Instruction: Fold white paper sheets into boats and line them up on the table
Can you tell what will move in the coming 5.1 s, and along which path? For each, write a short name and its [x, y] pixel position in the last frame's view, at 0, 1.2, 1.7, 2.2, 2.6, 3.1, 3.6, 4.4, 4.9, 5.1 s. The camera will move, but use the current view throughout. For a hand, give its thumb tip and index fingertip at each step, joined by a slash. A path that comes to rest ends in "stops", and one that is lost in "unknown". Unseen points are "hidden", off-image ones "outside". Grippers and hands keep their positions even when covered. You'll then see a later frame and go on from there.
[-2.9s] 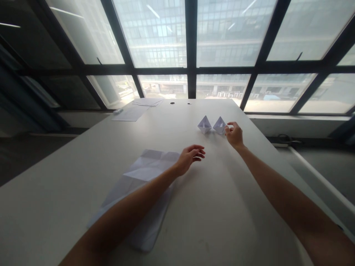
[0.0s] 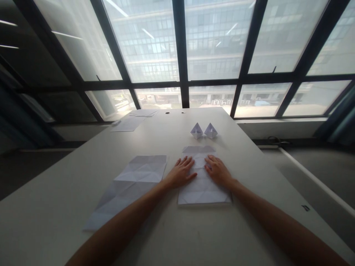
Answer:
left hand: [197, 174]/[196, 159] [196, 174]/[191, 157] [196, 174]/[191, 157] [196, 174]/[194, 158] [195, 172]/[194, 161] [188, 160]/[189, 161] [186, 161]/[185, 150] [197, 175]/[200, 163] [199, 176]/[201, 164] unknown
right hand: [206, 166]/[205, 158] [207, 165]/[205, 158] [207, 166]/[205, 158] [206, 170]/[206, 158] [207, 170]/[205, 161] [212, 160]/[212, 160] [213, 160]/[214, 151] [199, 175]/[200, 161] [202, 170]/[203, 160] [206, 167]/[210, 157]

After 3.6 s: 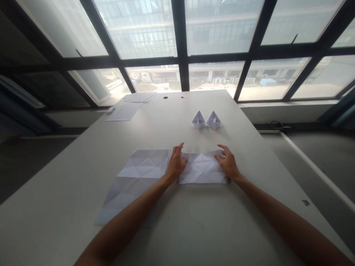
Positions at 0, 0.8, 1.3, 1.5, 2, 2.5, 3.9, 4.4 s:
left hand: [187, 156]/[186, 144] [199, 169]/[202, 157] [201, 170]/[203, 158] unknown
right hand: [216, 155]/[217, 144] [201, 168]/[202, 155] [204, 164]/[204, 153] [208, 160]/[212, 150] [203, 164]/[198, 160] [203, 168]/[200, 155] [205, 164]/[201, 165] [202, 170]/[197, 159]

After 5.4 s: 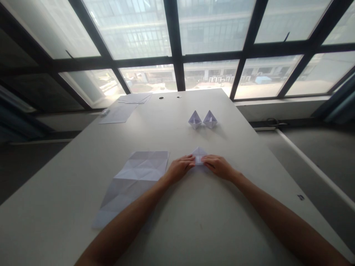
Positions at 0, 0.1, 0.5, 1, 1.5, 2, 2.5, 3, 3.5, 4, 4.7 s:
creased white paper sheet: [199, 161] [200, 162] [199, 163] [199, 160] [198, 157] [196, 156] [196, 154] [197, 155] [197, 159] stops
left hand: [195, 164]/[198, 162] [192, 162]/[195, 161] [192, 166]/[201, 159] [197, 172]/[197, 156] [194, 165]/[196, 158] [190, 165]/[194, 155] [197, 170]/[196, 155] [189, 161]/[189, 152] [190, 162]/[192, 154] [185, 159]/[187, 151] [184, 162]/[185, 160]
right hand: [205, 163]/[200, 162] [208, 158]/[205, 158] [204, 163]/[199, 155] [201, 170]/[202, 154] [203, 163]/[200, 159] [209, 163]/[200, 155] [198, 168]/[197, 156] [205, 159]/[206, 151] [199, 166]/[193, 160] stops

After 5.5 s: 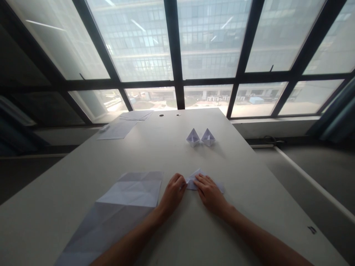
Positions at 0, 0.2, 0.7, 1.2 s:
left hand: [185, 184]/[186, 187] [183, 183]/[185, 183] [181, 182]/[182, 182] [184, 185]/[183, 179]

